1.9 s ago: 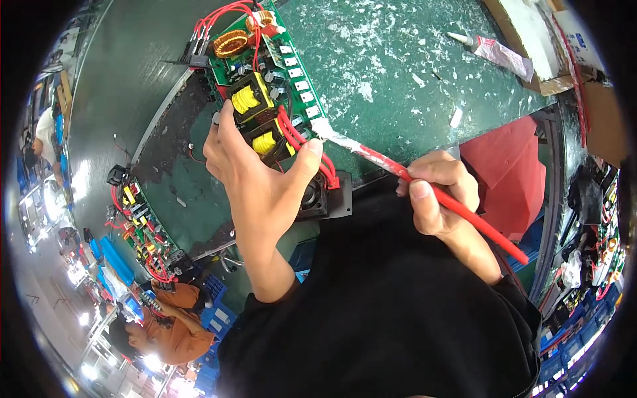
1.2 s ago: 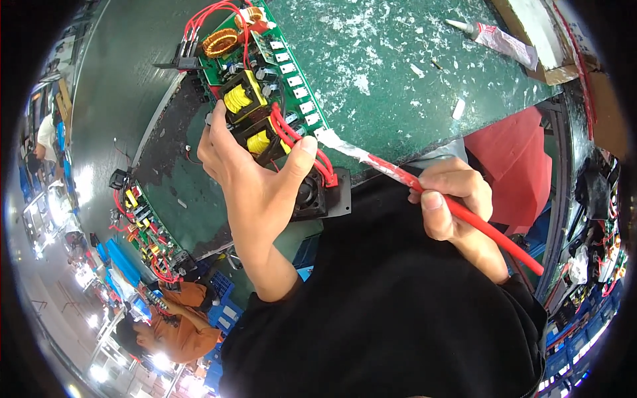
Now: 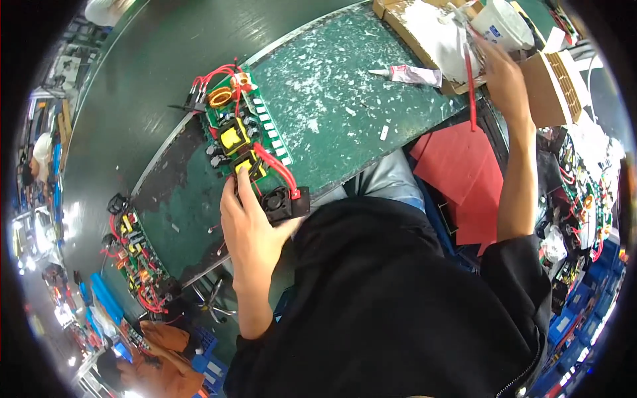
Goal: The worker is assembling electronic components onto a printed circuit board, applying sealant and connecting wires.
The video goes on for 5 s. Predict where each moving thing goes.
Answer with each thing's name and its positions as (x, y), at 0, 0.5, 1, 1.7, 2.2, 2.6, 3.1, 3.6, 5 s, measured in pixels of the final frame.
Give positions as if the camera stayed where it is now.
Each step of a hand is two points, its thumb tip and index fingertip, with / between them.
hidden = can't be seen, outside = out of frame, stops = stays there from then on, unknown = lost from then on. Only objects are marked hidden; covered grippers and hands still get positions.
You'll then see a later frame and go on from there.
green circuit board with yellow transformers: (241, 129) (238, 135) (245, 131) (266, 153) stops
black dual-fan panel: (284, 203) (274, 204) (348, 107) (331, 66) (332, 53) (357, 100) stops
left hand: (294, 214)/(244, 168) (271, 209)/(236, 180) (233, 123)/(216, 73) (280, 149)/(245, 90) (340, 83)/(296, 87) (303, 120)/(287, 92) (319, 202)/(315, 187) (334, 202)/(332, 196) (285, 188)/(279, 186)
right hand: (488, 55)/(482, 44) (348, 188)/(348, 169) (333, 101)/(333, 90) (331, 32)/(311, 58) (348, 150)/(350, 132) (341, 129)/(335, 145) (340, 134)/(331, 145) (348, 151)/(346, 141) (347, 155)/(336, 151)

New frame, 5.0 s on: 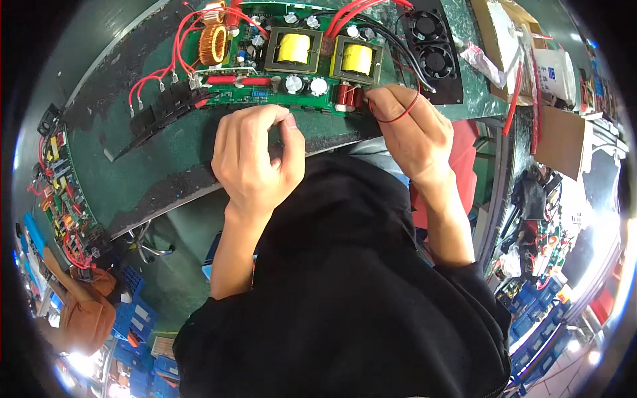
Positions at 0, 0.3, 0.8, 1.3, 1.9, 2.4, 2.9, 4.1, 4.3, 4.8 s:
green circuit board with yellow transformers: (291, 58) (291, 58) (291, 58) (291, 58) (291, 58) (291, 58) (291, 58) (328, 76) stops
left hand: (286, 116)/(282, 112) (285, 116)/(281, 112) (286, 118)/(284, 112) (290, 117)/(286, 109) (361, 175)/(362, 163) (374, 182)/(376, 169) (361, 162)/(369, 151) (368, 52)/(350, 36) (359, 42)/(338, 34) (370, 45)/(352, 33)
right hand: (380, 102)/(375, 92) (379, 102)/(374, 91) (383, 99)/(376, 88) (385, 107)/(376, 93) (392, 151)/(386, 144) (392, 163)/(380, 152) (381, 160)/(382, 159) (386, 110)/(376, 98) stops

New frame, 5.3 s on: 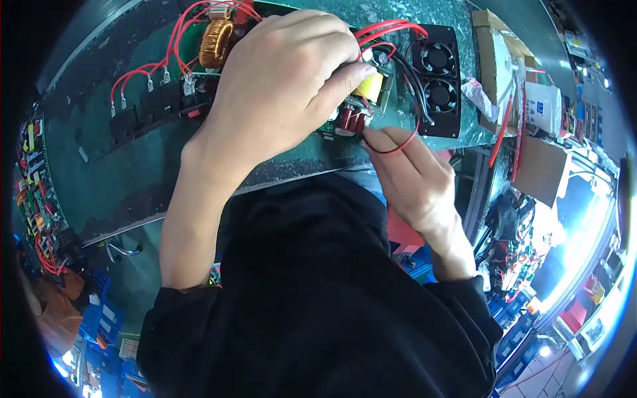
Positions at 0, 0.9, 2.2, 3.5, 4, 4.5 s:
green circuit board with yellow transformers: (348, 99) (344, 99) (357, 74) (334, 66) stops
white sealant tube: (479, 98) (479, 98) (466, 170) (410, 167) (413, 167) (416, 169)
left hand: (360, 73)/(351, 57) (377, 60)/(360, 52) (468, 137)/(455, 141) (326, 101)/(333, 79) unknown
right hand: (373, 149)/(371, 134) (382, 137)/(377, 122) (465, 183)/(456, 145) (371, 142)/(393, 135) stops

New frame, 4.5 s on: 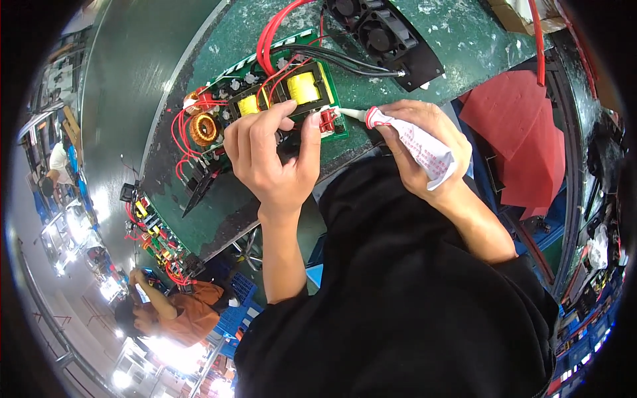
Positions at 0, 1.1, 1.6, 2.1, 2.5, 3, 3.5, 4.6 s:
green circuit board with yellow transformers: (261, 104) (245, 126) (250, 116) (281, 107) (271, 114) (106, 231) (145, 290) (161, 271)
black dual-fan panel: (386, 38) (386, 38) (362, 15) (396, 45) (352, 44) (36, 206) (178, 309) hidden
white sealant tube: (416, 142) (486, 13) outside stops
green circuit board with yellow transformers: (156, 231) (156, 231) (156, 231) (156, 231) (156, 231) (156, 231) (156, 231) (169, 224)
left hand: (313, 113)/(294, 102) (309, 120)/(283, 111) (217, 151)/(171, 138) (233, 139)/(193, 105) (224, 153)/(192, 134) (134, 244)/(112, 224) (115, 257)/(107, 255) (160, 183)/(153, 165)
right hand: (380, 126)/(388, 113) (478, 14)/(491, 6) (368, 19)/outside (375, 32)/(370, 6) (333, 55)/(339, 15) (94, 161)/(75, 98) (170, 295)/(172, 290) (229, 242)/(232, 243)

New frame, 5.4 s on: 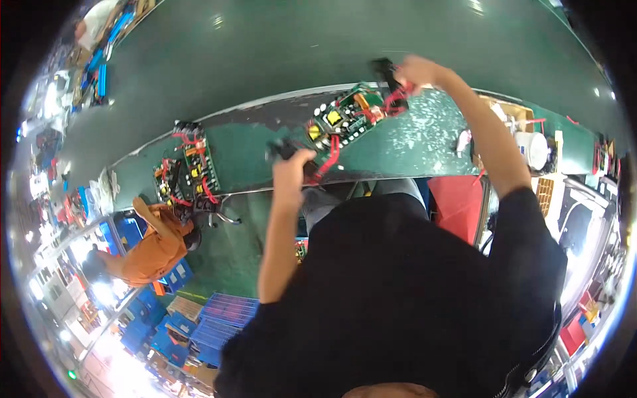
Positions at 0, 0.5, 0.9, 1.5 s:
green circuit board with yellow transformers: (343, 117) (378, 118) (378, 121) (386, 145)
left hand: (309, 148)/(312, 153) (393, 157)/(400, 166) (370, 76)/(365, 55) (319, 117)/(302, 123)
right hand: (407, 89)/(409, 85) (419, 144)/(422, 151) (403, 162)/(401, 155) (411, 142)/(410, 136)

